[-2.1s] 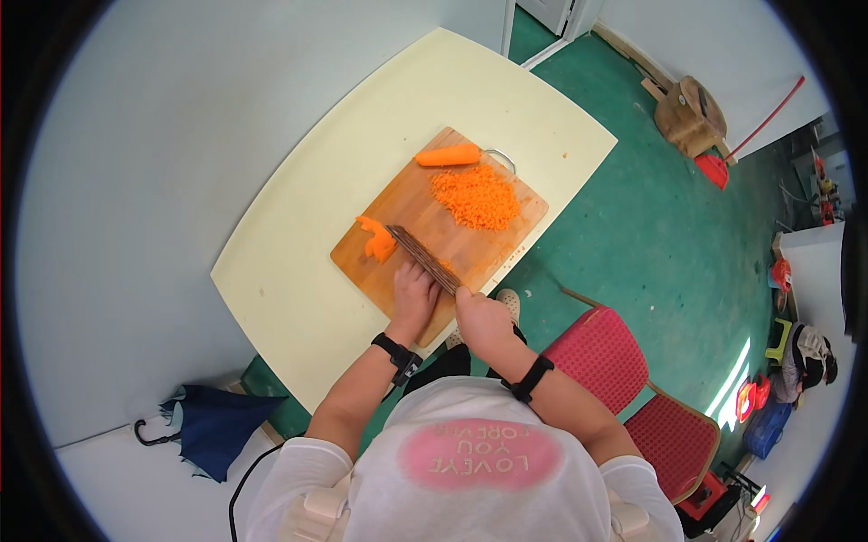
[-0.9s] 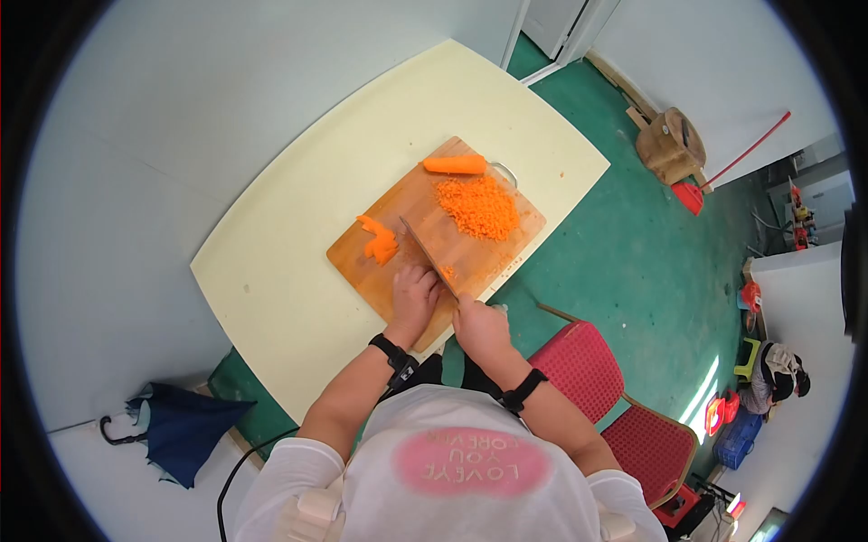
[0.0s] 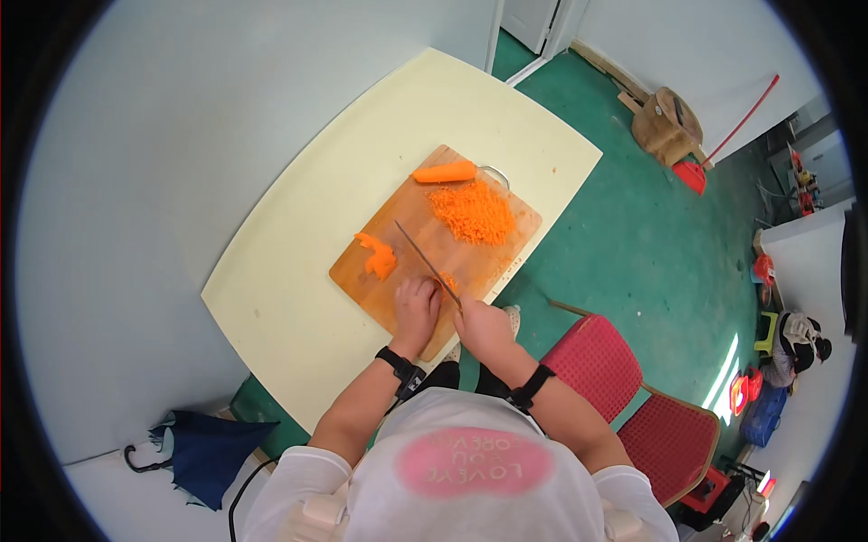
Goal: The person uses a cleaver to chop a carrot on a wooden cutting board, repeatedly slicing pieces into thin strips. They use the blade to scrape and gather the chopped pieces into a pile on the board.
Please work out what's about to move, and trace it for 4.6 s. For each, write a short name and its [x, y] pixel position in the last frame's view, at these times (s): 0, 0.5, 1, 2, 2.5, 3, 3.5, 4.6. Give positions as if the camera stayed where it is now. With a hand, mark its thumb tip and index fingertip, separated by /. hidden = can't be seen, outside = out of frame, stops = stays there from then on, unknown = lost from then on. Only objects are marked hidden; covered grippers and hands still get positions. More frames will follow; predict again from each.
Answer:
left hand: [438, 293]/[437, 289] [437, 291]/[435, 286] [437, 293]/[435, 288] [436, 300]/[435, 293] [440, 308]/[436, 296] [440, 313]/[433, 293] [433, 302]/[432, 293] [430, 302]/[429, 297]

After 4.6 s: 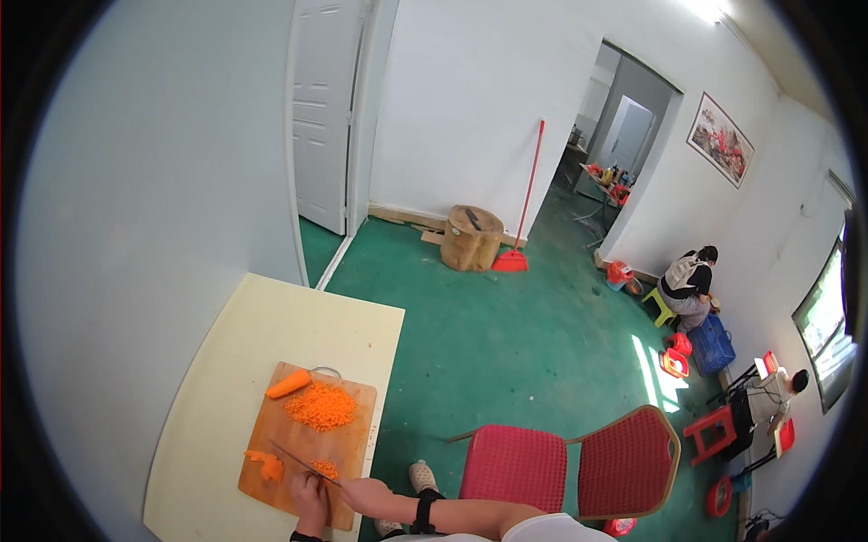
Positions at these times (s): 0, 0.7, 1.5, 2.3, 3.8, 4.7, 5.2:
right hand: [345, 493]/[347, 489] [337, 485]/[343, 480] [335, 484]/[341, 479] [336, 489]/[343, 484] [335, 482]/[341, 478] [333, 493]/[339, 488] [327, 488]/[332, 479]

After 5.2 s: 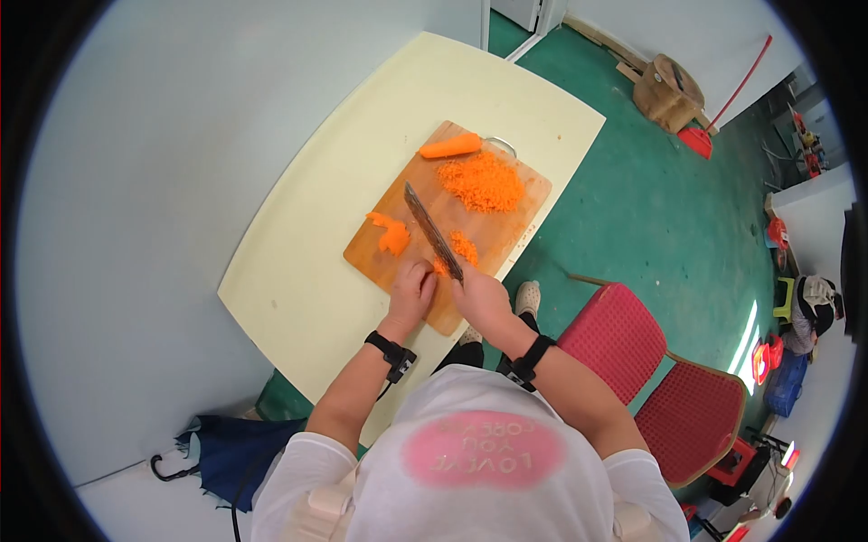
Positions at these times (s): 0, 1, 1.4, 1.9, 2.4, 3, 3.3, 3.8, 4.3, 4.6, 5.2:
steel cleaver: [434, 233] [424, 225] [425, 234] [427, 233] [434, 228] [412, 283] [455, 233] [468, 171] [453, 187] stops
bunch of thin carrot strips: [454, 255] [460, 248] [459, 249] [460, 248] [460, 248] [460, 248] [472, 229] [475, 188] hidden hidden hidden
small carrot sliver: hidden hidden hidden hidden hidden hidden hidden [430, 212] [439, 225] [444, 232] hidden
left hand: [437, 279]/[433, 273] [432, 273]/[430, 268] [428, 274]/[426, 269] [422, 279]/[419, 274] [421, 275]/[419, 272] [382, 312]/[383, 312] [389, 316]/[389, 315] [424, 278]/[419, 274] [432, 217]/[430, 213] [444, 233]/[438, 232] [400, 245]/[392, 237]
right hand: [454, 282]/[463, 273] [441, 275]/[451, 262] [438, 279]/[449, 276] [437, 277]/[449, 277] [449, 276]/[458, 267] [470, 305]/[474, 300] [512, 248]/[515, 243] [506, 201]/[511, 199] [489, 217]/[494, 212] stops

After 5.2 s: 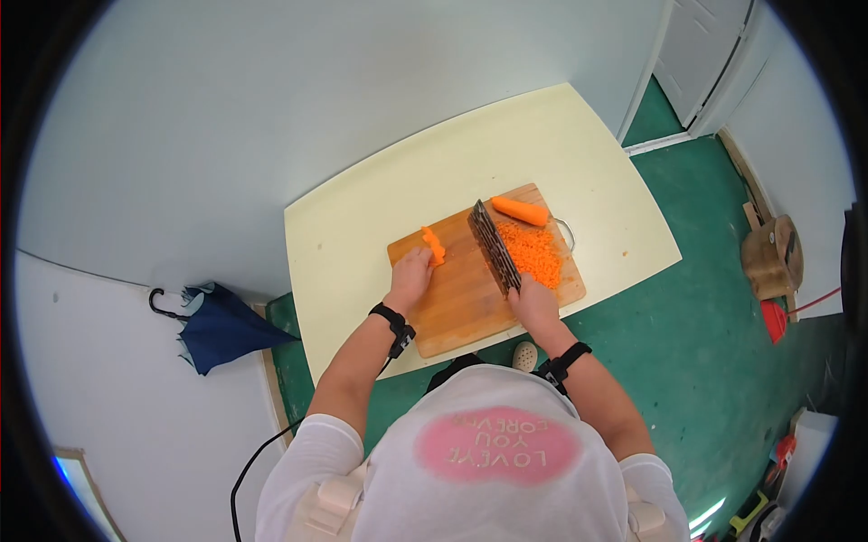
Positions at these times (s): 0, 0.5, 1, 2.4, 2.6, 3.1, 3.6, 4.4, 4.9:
steel cleaver: [495, 249] [495, 249] [495, 249] [451, 289] [462, 285] [453, 292] [445, 284] [445, 291] [438, 286]
stack of carrot slices: [429, 259] [429, 260] [453, 282] [461, 290] stops
left hand: [431, 267]/[429, 258] [432, 269]/[431, 255] [449, 288]/[447, 281] [471, 308]/[471, 295] stops
right hand: [512, 290]/[523, 287] [511, 291]/[523, 288] [510, 290]/[523, 290] [495, 319]/[498, 315] [498, 315]/[504, 310] [498, 322]/[501, 316] [491, 310]/[494, 308] [489, 315]/[495, 312] [481, 309]/[487, 305]

